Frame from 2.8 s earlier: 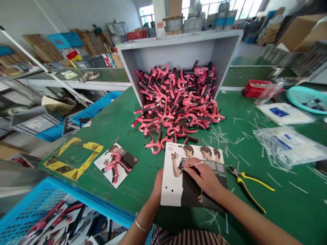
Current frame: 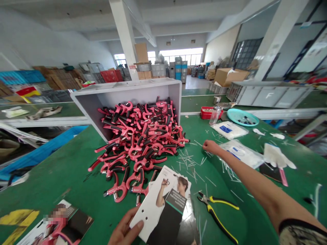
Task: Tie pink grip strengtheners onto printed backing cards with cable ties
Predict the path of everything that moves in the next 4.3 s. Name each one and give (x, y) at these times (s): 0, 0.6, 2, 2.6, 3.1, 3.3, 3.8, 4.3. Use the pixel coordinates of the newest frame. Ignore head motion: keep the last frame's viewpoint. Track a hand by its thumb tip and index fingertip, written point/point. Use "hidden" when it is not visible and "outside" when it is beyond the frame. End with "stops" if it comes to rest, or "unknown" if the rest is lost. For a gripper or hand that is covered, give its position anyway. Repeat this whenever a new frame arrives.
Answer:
printed backing card: (159, 223) outside outside (151, 237) (147, 241) (151, 239) (150, 239) (162, 238)
white cable tie: (199, 144) (192, 167) (161, 172) (142, 204) (137, 213) (137, 215) (136, 220) (147, 205)
right hand: (201, 145)/(201, 144) (192, 168)/(192, 169) (154, 186)/(159, 185) (137, 210)/(138, 210) (140, 213)/(139, 215) (140, 213)/(139, 215) (142, 220)/(137, 225) (149, 193)/(149, 194)

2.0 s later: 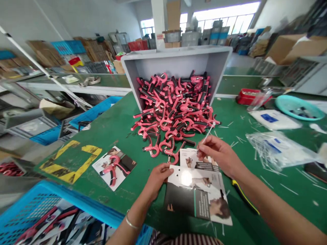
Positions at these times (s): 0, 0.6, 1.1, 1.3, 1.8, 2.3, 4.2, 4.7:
printed backing card: (197, 193) (185, 184) (184, 184) (186, 185) (185, 185) (195, 186) (205, 182) (200, 180)
white cable tie: (207, 136) (180, 160) (175, 165) (175, 166) (174, 170) (188, 160) hidden hidden
left hand: (174, 167)/(173, 165) (168, 169)/(169, 166) (165, 189)/(169, 188) (168, 185)/(171, 184) (174, 178)/(172, 171) (172, 170)/(173, 166) (195, 157)/(199, 153) (203, 166)/(206, 167)
right hand: (200, 145)/(202, 147) (176, 163)/(176, 163) (178, 165)/(176, 167) (178, 166)/(176, 167) (179, 171)/(175, 173) (191, 151)/(190, 153) (247, 154)/(240, 148) (203, 175)/(202, 178)

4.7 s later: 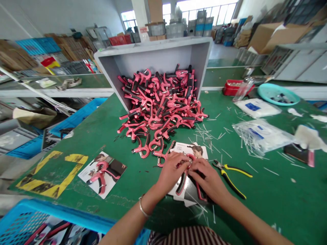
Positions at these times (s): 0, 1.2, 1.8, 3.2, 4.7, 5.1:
printed backing card: (188, 176) (190, 178) (189, 179) (184, 166) (185, 155) (186, 155)
pink and black grip strengthener: (189, 170) (191, 173) (190, 174) (182, 165) (184, 152) (184, 152)
white cable tie: hidden hidden hidden (182, 181) (181, 159) (180, 162)
left hand: (190, 163)/(193, 163) (193, 167)/(192, 168) (190, 163)/(191, 165) (169, 180)/(174, 177) (178, 162)/(180, 160) (178, 164)/(180, 164)
right hand: (191, 172)/(190, 174) (191, 171)/(190, 172) (190, 169)/(191, 169) (187, 183)/(184, 185) (185, 161)/(184, 163) (183, 165)/(183, 166)

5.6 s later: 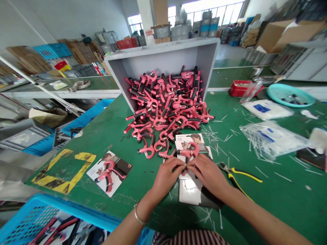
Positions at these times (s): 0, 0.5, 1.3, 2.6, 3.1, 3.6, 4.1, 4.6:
printed backing card: (191, 157) (191, 157) (191, 157) (191, 166) (189, 163) (189, 163) (189, 163) (172, 145)
pink and black grip strengthener: (190, 154) (191, 154) (190, 154) (191, 164) (190, 162) (189, 162) (188, 162) (171, 143)
yellow and black cutting pliers: (236, 175) (236, 175) (236, 175) (245, 168) (214, 171) (208, 169) (208, 171) (197, 197)
left hand: (184, 166)/(187, 168) (186, 167)/(189, 169) (186, 171)/(188, 175) (186, 170)/(186, 165) (187, 172)/(184, 161) (185, 171)/(183, 164) (184, 171)/(182, 164) (170, 156)/(169, 151)
right hand: (189, 167)/(189, 169) (189, 167)/(189, 169) (189, 170)/(189, 171) (246, 181)/(233, 173) (217, 180)/(213, 174) (218, 179)/(207, 158) (217, 180)/(207, 162) (201, 216)/(192, 190)

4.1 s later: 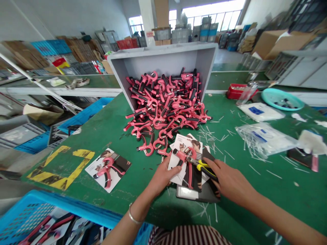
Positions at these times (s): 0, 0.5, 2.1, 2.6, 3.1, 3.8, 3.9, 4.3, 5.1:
printed backing card: (186, 161) (171, 143) hidden (112, 169) stops
printed backing card: (205, 177) (205, 177) (205, 177) (205, 177) (205, 177) (183, 162) (180, 167) (177, 168) (177, 168)
pink and black grip strengthener: (186, 159) (169, 141) hidden (109, 168) stops
yellow and black cutting pliers: (204, 167) (193, 189) (229, 182) stops
white cable tie: hidden hidden (255, 149) (258, 132) (215, 177) (216, 143) (210, 145) (185, 157) (175, 161)
left hand: (182, 167)/(180, 160) (169, 152)/(168, 148) unknown
right hand: (212, 176)/(204, 159) (197, 206)/(189, 184) (255, 154)/(250, 152) (258, 134)/(255, 134) (207, 167)/(206, 170) (205, 149)/(205, 150) (198, 150)/(198, 151) (180, 157)/(179, 159) (179, 160)/(176, 162)

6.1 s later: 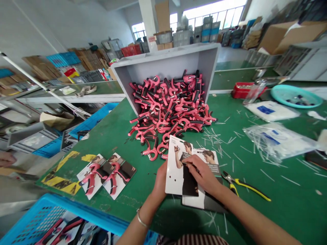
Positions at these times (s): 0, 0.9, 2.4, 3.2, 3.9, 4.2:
printed backing card: (181, 167) (188, 177) (200, 183) (193, 182) (195, 186) (194, 182)
white cable tie: hidden (262, 145) (226, 139) (190, 156) (186, 160) (182, 163)
left hand: (178, 168)/(179, 165) (184, 170)/(181, 163) (173, 168)/(174, 165) (171, 157)/(178, 157) (177, 171)/(181, 169) (170, 188)/(177, 185)
right hand: (189, 165)/(184, 164) (263, 147)/(260, 149) (223, 142)/(221, 144) (185, 160)/(184, 161) (185, 162)/(186, 163) (185, 162)/(185, 164)

